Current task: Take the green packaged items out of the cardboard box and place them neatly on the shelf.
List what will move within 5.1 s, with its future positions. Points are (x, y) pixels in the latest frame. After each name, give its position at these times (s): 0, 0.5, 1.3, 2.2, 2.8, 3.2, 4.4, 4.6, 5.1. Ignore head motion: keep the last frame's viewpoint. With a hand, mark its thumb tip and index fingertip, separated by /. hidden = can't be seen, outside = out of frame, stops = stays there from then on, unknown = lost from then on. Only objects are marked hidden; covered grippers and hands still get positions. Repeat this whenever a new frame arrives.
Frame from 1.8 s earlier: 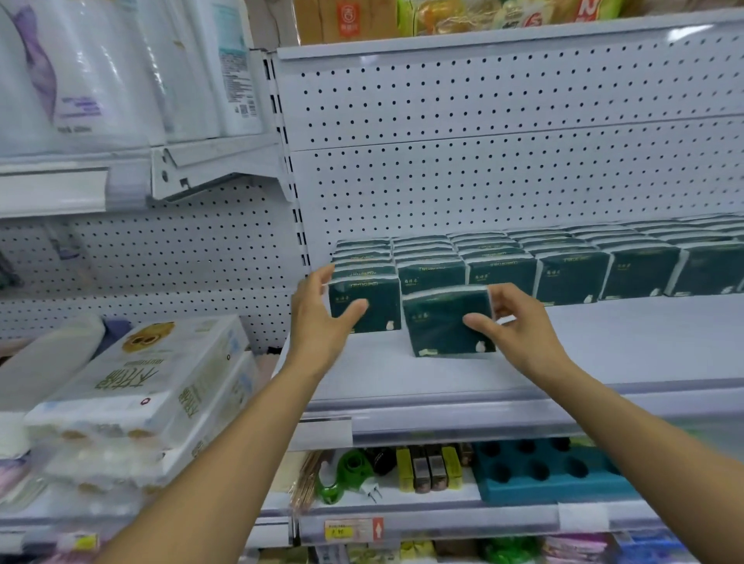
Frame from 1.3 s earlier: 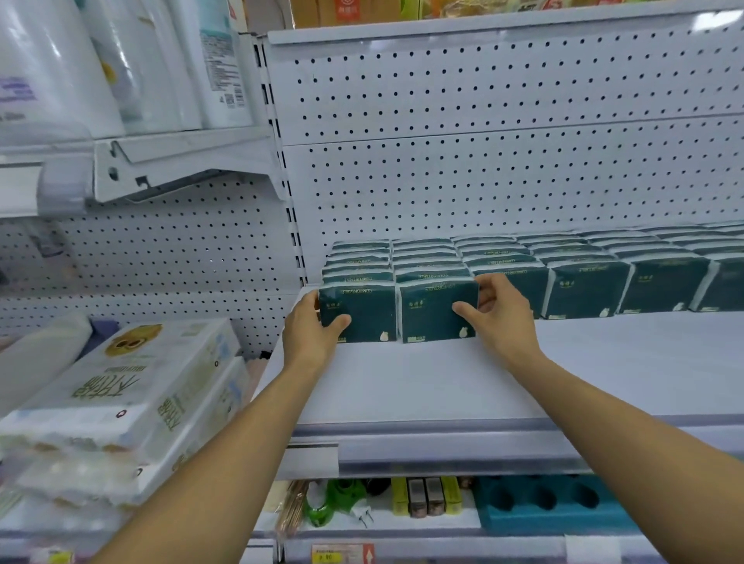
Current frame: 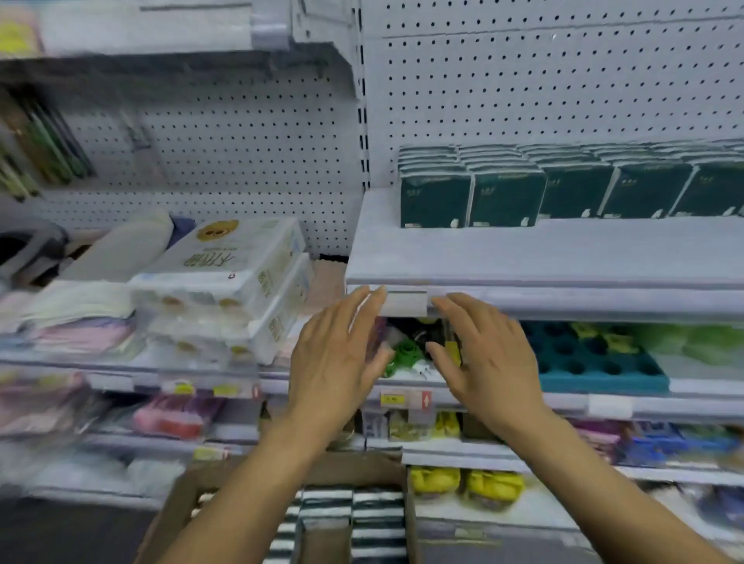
green tissue pack: hidden (306, 531) (321, 523) (325, 492) (402, 419) (601, 306) (593, 208) (578, 201) (579, 198)
green tissue pack: hidden outside outside (275, 544) (326, 420) (524, 314) (524, 230) (523, 228) (543, 212)
left hand: (391, 348)/(378, 290) (285, 551)/(279, 501) outside/(313, 561) (258, 544)/(265, 520) (357, 430)/(346, 413) (558, 325)/(524, 311) (513, 222)/(492, 203) (510, 219)/(493, 204) (521, 197)/(515, 192)
right hand: (433, 340)/(438, 299) (357, 529)/(361, 490) (345, 523)/(338, 506) (339, 503)/(343, 487) (415, 479)/(467, 393) (626, 321)/(613, 308) (598, 212)/(598, 179) (583, 203)/(582, 170) (591, 228)/(589, 169)

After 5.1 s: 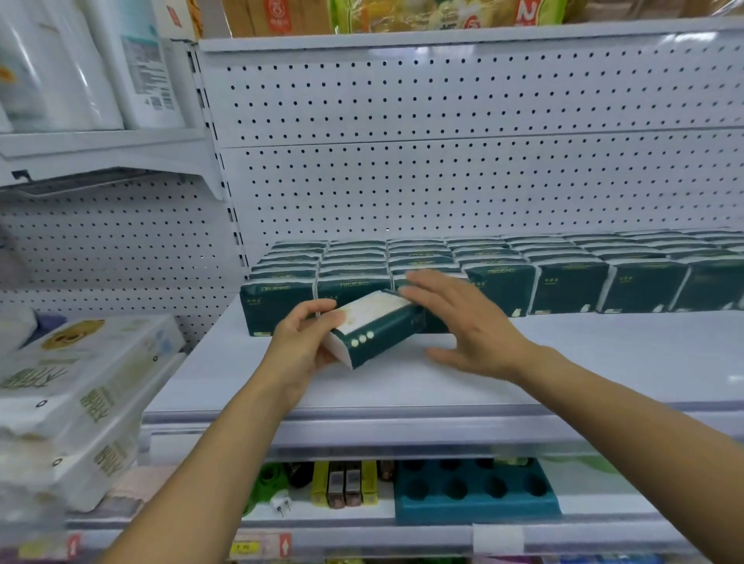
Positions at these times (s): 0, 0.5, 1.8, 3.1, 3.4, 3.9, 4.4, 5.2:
green tissue pack: (372, 327) (446, 314) (505, 299) (499, 295) stops
left hand: (342, 315)/(341, 307) (408, 306)/(412, 316) (429, 303)/(427, 258) outside outside outside outside outside
right hand: (422, 344)/(406, 286) (477, 305)/(475, 298) (517, 294)/(539, 278) outside/(401, 563) outside outside outside outside

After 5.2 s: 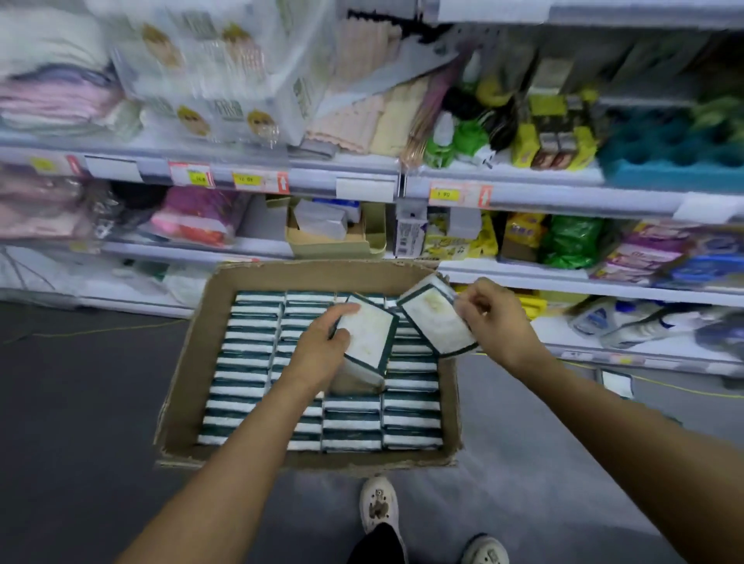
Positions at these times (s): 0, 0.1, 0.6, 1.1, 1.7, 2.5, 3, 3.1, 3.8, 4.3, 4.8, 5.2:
green tissue pack: (439, 316) (457, 283) outside outside outside outside outside stops
green tissue pack: (365, 341) (396, 325) outside outside outside outside outside outside outside outside outside outside
left hand: (341, 331)/(363, 311) (373, 314)/(399, 307) outside outside outside outside outside outside outside outside outside outside
right hand: (457, 302)/(463, 311) (483, 287)/(487, 296) outside outside outside outside outside outside outside outside outside outside

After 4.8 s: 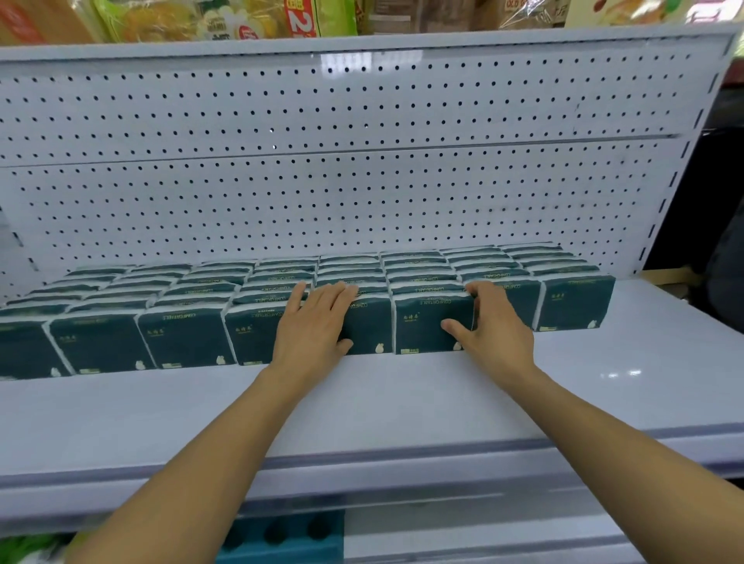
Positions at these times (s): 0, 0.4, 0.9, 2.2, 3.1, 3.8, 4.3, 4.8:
left hand: (350, 337)/(351, 284) (338, 371)/(316, 310) outside outside outside outside outside outside/(250, 538)
right hand: (446, 320)/(469, 291) (415, 354)/(430, 302) outside/(106, 563) outside outside outside outside outside

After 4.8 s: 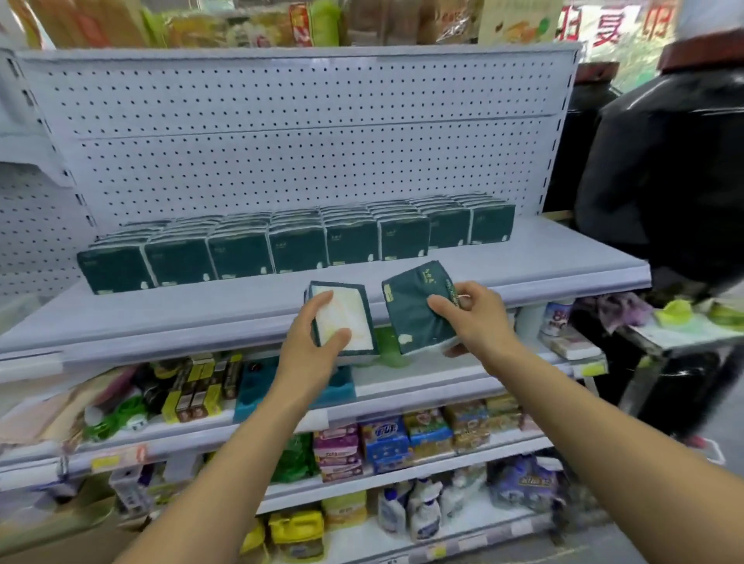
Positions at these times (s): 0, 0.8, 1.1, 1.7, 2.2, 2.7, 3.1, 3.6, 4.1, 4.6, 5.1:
green tissue pack: (421, 307) (457, 251) (451, 242) stops
green tissue pack: (342, 320) (394, 236) (397, 239) (438, 236) (470, 215) (521, 224) (517, 224) (500, 224) (502, 224) (502, 224) hidden
left hand: (345, 327)/(333, 291) (388, 241)/(383, 216) (389, 238)/(383, 220) (418, 225)/(421, 229) (451, 224)/(446, 231) (488, 223)/(480, 206) (459, 235)/(461, 205) (448, 234)/(451, 212) (462, 228)/(459, 196) (438, 280)/(421, 242) (208, 460)/(176, 412)
right hand: (431, 296)/(442, 298) (462, 250)/(465, 222) (460, 243)/(458, 218) (452, 244)/(445, 219) (482, 220)/(474, 218) (520, 228)/(523, 213) (523, 227)/(530, 222) (505, 227)/(514, 208) (507, 225)/(525, 204) (466, 271)/(467, 239) (277, 409)/(274, 365)

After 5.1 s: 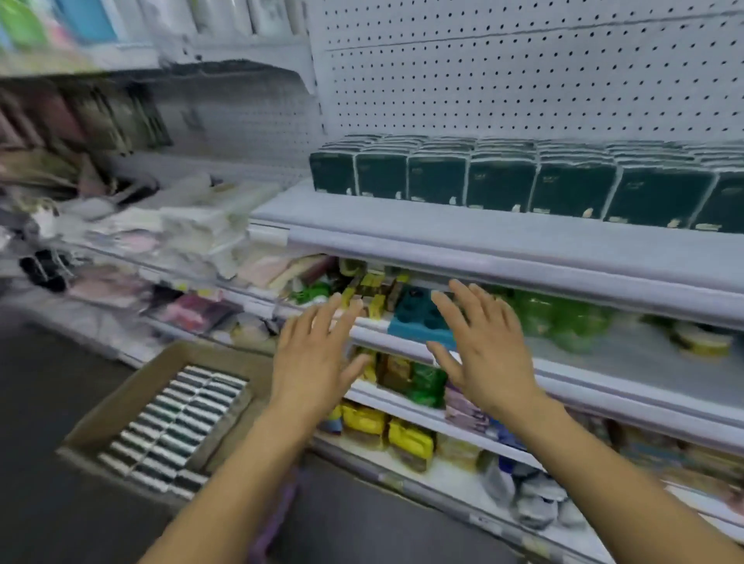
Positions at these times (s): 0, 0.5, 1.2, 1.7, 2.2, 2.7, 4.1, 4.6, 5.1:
green tissue pack: hidden hidden (185, 487) (185, 487) (186, 488) (190, 428) (202, 216) (291, 190) (314, 178)
green tissue pack: hidden hidden (181, 455) (204, 481) (213, 473) (181, 392) (140, 222) (219, 170) (245, 159)
left hand: (365, 354)/(352, 303) (171, 423)/(161, 378) (179, 430)/(183, 406) (193, 476)/(212, 462) (201, 470)/(213, 460) (180, 394)/(180, 388) (165, 229)/(165, 193) (233, 174)/(226, 151) (256, 166)/(248, 147)
right hand: (433, 338)/(442, 295) (230, 403)/(242, 363) (230, 423)/(237, 404) (211, 471)/(218, 460) (202, 494)/(213, 492) (208, 435)/(220, 424) (224, 211)/(236, 211) (297, 189)/(302, 171) (318, 188)/(320, 157)

